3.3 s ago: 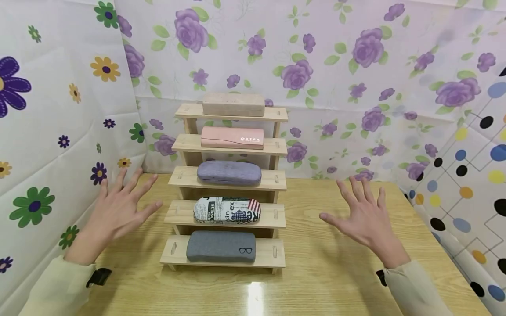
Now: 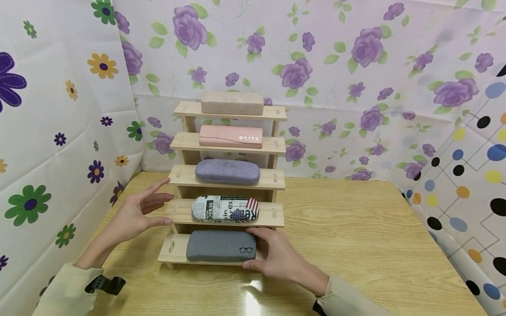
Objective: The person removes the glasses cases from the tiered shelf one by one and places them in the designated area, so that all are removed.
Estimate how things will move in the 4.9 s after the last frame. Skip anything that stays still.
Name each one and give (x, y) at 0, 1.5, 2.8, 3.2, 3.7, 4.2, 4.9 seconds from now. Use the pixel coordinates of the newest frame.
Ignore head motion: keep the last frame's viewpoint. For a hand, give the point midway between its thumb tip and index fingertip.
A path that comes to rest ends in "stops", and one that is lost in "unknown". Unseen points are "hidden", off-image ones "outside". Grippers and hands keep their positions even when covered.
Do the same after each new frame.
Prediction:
gray glasses case: (221, 246) (225, 247) (253, 244) (275, 231) (305, 218) (324, 204) (316, 196)
right hand: (243, 244) (238, 244) (265, 237) (289, 225) (319, 211) (336, 201) (326, 192)

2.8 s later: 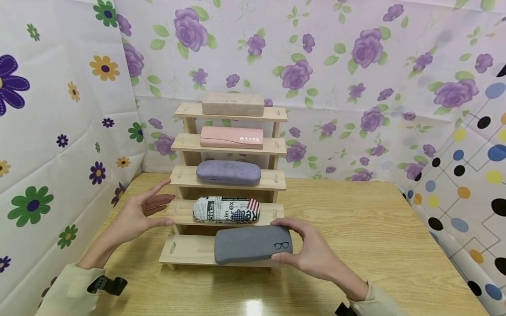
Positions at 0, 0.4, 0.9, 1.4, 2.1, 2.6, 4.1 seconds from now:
gray glasses case: (254, 244) (276, 232) (306, 219) (324, 204) (317, 196) (322, 195) (314, 194)
right hand: (266, 237) (290, 225) (320, 212) (337, 201) (326, 193) (329, 192) (320, 192)

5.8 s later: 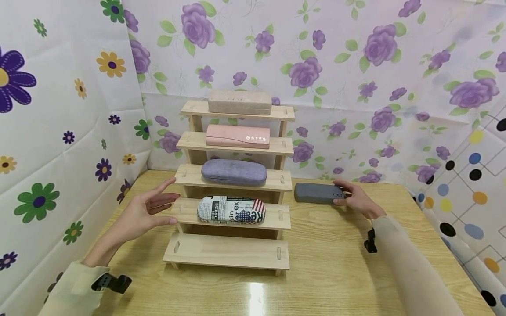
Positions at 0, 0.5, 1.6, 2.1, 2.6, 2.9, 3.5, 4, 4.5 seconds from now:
right hand: (329, 190) (332, 193) (301, 212) (277, 215) (258, 212) (253, 210) (247, 208) stops

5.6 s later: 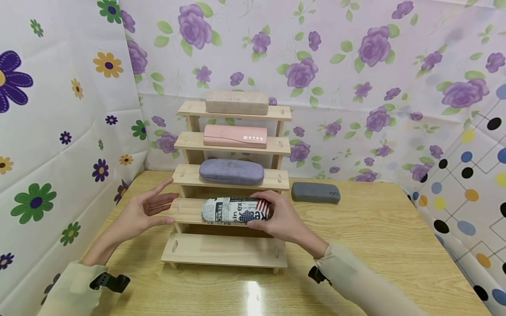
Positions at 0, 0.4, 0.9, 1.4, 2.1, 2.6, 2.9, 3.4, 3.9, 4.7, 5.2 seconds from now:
newspaper-print glasses case: (236, 210) (237, 207) (240, 209) (252, 209) (291, 207) (328, 206) (338, 208) (334, 211) (326, 210) (323, 210) (321, 210)
right hand: (246, 210) (247, 207) (250, 208) (263, 208) (303, 205) (338, 204) (347, 206) (341, 207) (332, 207) (328, 207) (326, 207)

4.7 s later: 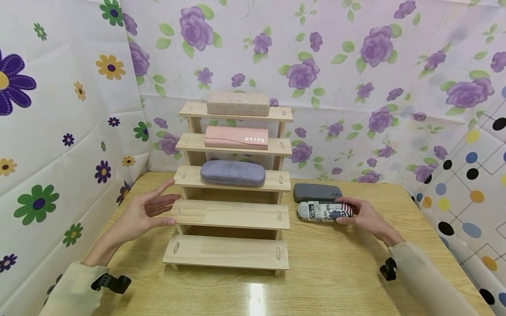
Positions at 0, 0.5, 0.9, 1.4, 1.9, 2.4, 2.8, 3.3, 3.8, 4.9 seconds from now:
newspaper-print glasses case: (325, 212) (322, 211) (324, 212) (323, 213) (323, 212) (322, 211) (322, 211) (310, 215) stops
right hand: (330, 208) (328, 208) (328, 210) (334, 210) (333, 209) (333, 209) (336, 207) (333, 202) (315, 199) (259, 177)

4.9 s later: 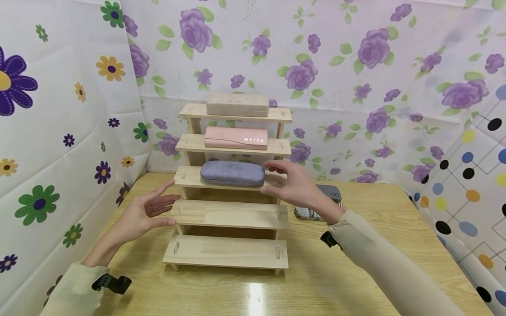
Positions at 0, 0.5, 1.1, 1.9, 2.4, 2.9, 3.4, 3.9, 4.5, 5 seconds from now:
purple glasses case: (232, 174) (232, 174) (234, 174) (237, 175) (239, 175) (239, 175) (242, 175) (244, 174) (250, 177) (261, 183)
right hand: (258, 177) (249, 174) (247, 174) (250, 175) (250, 174) (249, 174) (251, 173) (254, 172) (261, 175) (272, 180)

